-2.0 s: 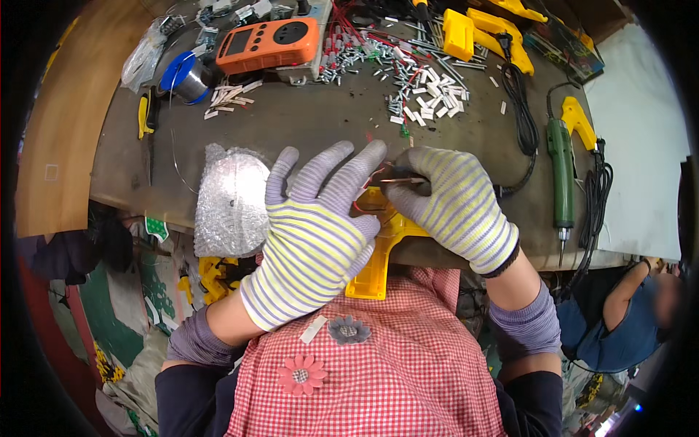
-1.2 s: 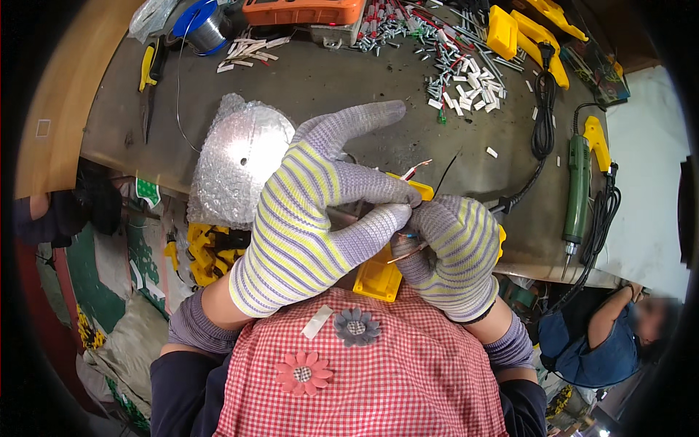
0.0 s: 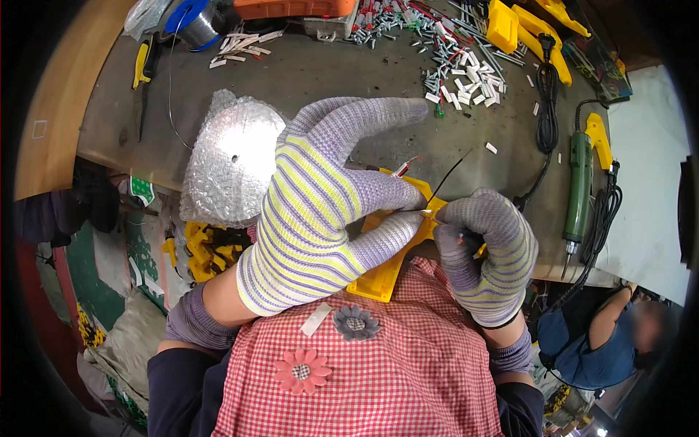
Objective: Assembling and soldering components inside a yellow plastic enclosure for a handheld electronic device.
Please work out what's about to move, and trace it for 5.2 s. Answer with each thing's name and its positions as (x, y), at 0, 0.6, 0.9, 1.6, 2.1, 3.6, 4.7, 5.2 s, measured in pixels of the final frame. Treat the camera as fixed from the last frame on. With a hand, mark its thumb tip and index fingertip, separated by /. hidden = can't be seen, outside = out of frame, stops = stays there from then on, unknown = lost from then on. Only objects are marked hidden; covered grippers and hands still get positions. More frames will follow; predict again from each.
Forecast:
yellow-handled heating tool with bubble-wrapped plate: (371, 224) (400, 191) (374, 225) (388, 218) (377, 216) (391, 233) (320, 185) (321, 184)
left hand: (399, 221)/(406, 196) (408, 236)/(421, 212) (401, 225)/(411, 197) (400, 218)/(405, 194) (387, 206)/(392, 195) (452, 197)/(471, 118) (469, 223)/(527, 138) (461, 221)/(526, 132)
right hand: (436, 232)/(447, 222) (437, 246)/(448, 233) (446, 224)/(455, 208) (439, 220)/(442, 201) (415, 272)/(448, 196) (475, 235)/(501, 202) (494, 233)/(507, 199) (499, 226)/(499, 195)

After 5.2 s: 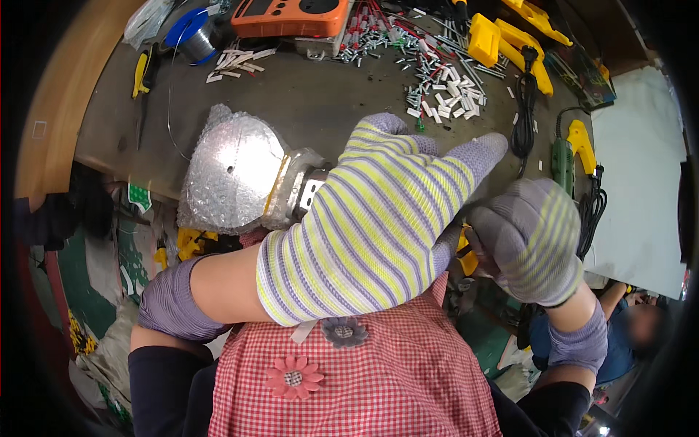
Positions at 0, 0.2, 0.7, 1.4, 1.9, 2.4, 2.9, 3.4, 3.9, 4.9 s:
yellow-handled heating tool with bubble-wrapped plate: (310, 194) (312, 193) (329, 197) (333, 205) stops
black and orange soldering iron: (461, 9) (461, 9) (461, 9) (461, 9) (473, 11) (591, 101) (537, 184) (515, 170) (510, 167) (556, 237)
solder wire from blue spool: (169, 125) (169, 125) (169, 125) (176, 142) (147, 92) (153, 106) (165, 123) (171, 128) (181, 133) (231, 150)
left hand: (439, 226)/(496, 142) (438, 224)/(497, 145) (457, 232)/(488, 145) (159, 113)/(160, 105) (135, 91)/(153, 94) (253, 167)/(261, 127) (300, 132)/(305, 115) (339, 150)/(354, 140) (361, 153)/(371, 152) (418, 247)/(428, 244)
right hand: (477, 230)/(475, 201) (467, 237)/(469, 227) (475, 239)/(475, 220) (467, 36)/outside (464, 14)/outside (616, 106)/(619, 97) (589, 170)/(573, 159) (568, 162)/(555, 149) (566, 163)/(550, 146) (604, 224)/(586, 209)

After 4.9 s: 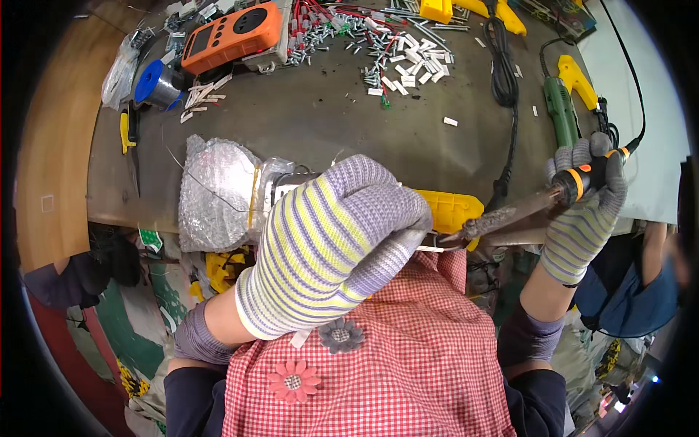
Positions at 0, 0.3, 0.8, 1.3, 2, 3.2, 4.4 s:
black and orange soldering iron: (566, 187) (562, 179) (555, 175) (588, 191) (496, 150) (573, 120) outside
solder wire from blue spool: (197, 180) (198, 177) (197, 180) (151, 188) (168, 185) (141, 194) (168, 201)
left hand: (399, 231)/(405, 226) (409, 213)/(421, 203) (402, 213)/(412, 201) (305, 229)/(305, 212) (356, 243)/(359, 236) (243, 132)/(243, 117) (273, 213)/(265, 195)
right hand: (619, 159)/(595, 146) (611, 153)/(592, 140) (609, 153)/(591, 140) (631, 157)/(607, 145) (562, 58)/(533, 42) (632, 73)/(598, 48) (472, 236)/(476, 196)

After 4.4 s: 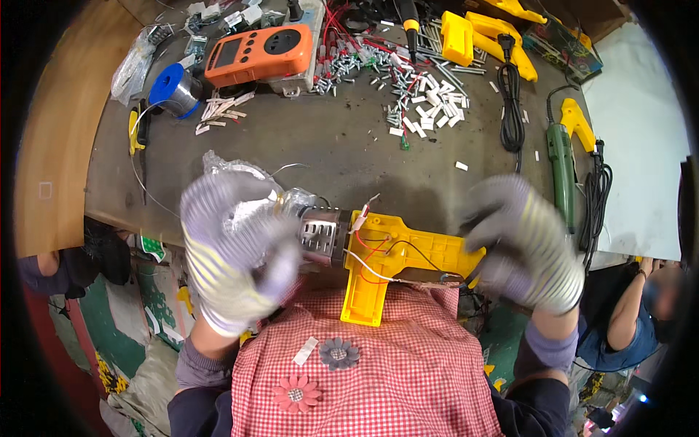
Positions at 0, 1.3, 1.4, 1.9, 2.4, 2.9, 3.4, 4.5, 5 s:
yellow-handled heating tool with bubble-wrapped plate: (328, 235) (360, 241) (361, 242) (364, 238) (363, 230) (347, 231) (345, 232) (343, 231) (331, 231)
small white insulating sleeve: hidden hidden hidden hidden hidden hidden (415, 114) (435, 210) (416, 161)
left hand: (290, 242)/(285, 225) (360, 262)/(360, 257) (363, 263)/(359, 260) (381, 274)/(368, 269) (373, 261)/(371, 242) (402, 230)/(399, 219) (403, 225)/(399, 213) (400, 229)/(398, 218) (406, 266)/(395, 169)
right hand: (473, 272)/(479, 237) (414, 256)/(425, 237) (412, 263)/(424, 240) (418, 266)/(424, 237) (440, 258)/(456, 235) (430, 250)/(439, 222) (416, 128)/(423, 114) (441, 218)/(443, 198) (487, 206)/(480, 178)

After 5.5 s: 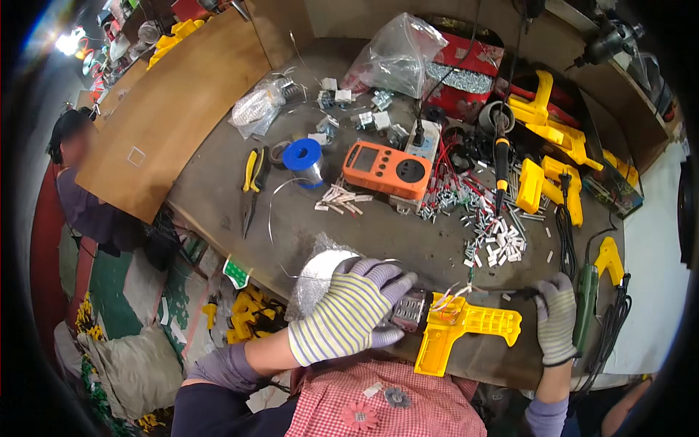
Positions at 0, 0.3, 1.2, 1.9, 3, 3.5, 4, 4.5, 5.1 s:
metal thermostat with thin probe: hidden hidden (468, 368) (398, 361) (426, 343) (424, 345) (421, 348) (412, 345) (419, 348)
left hand: (398, 328)/(409, 274) (325, 124)/(319, 106) (428, 386)/(456, 378) (373, 365)/(376, 356) (393, 361)/(420, 347) (394, 364)/(416, 352) (391, 366)/(411, 354) (391, 368)/(414, 356) (397, 368)/(421, 352)
right hand: (541, 302)/(539, 286) (527, 349)/(540, 333) (471, 366)/(454, 336) (453, 385)/(458, 363) (492, 380)/(495, 362) (468, 372)/(467, 349) (463, 374)/(464, 350) (440, 354)/(436, 326) (437, 344)/(431, 318)

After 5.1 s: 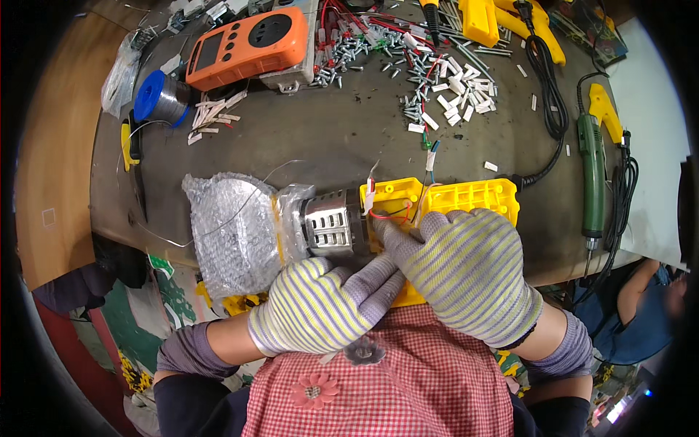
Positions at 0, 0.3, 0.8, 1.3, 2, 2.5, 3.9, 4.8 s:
black and orange soldering iron: hidden hidden hidden hidden hidden hidden (604, 150) (536, 217)
solder wire from blue spool: (183, 245) (183, 245) (183, 245) (183, 245) (183, 245) (183, 245) (162, 226) (180, 229)
metal thermostat with thin probe: (388, 273) (397, 268) (421, 316) (400, 313) (402, 274) (392, 278) (398, 272) (398, 272)
left hand: (369, 308)/(394, 277) (373, 294)/(391, 266) (387, 304)/(408, 283) (382, 301)/(404, 291) (377, 304)/(395, 292) (390, 308)/(396, 260) (254, 171)/(245, 156) (345, 264)/(362, 239)
right hand: (409, 263)/(388, 227) (411, 250)/(401, 224) (449, 313)/(426, 288) (416, 347)/(403, 331) (408, 269)/(425, 256) (393, 294)/(402, 281) (647, 151)/(639, 113) (613, 203)/(601, 158)

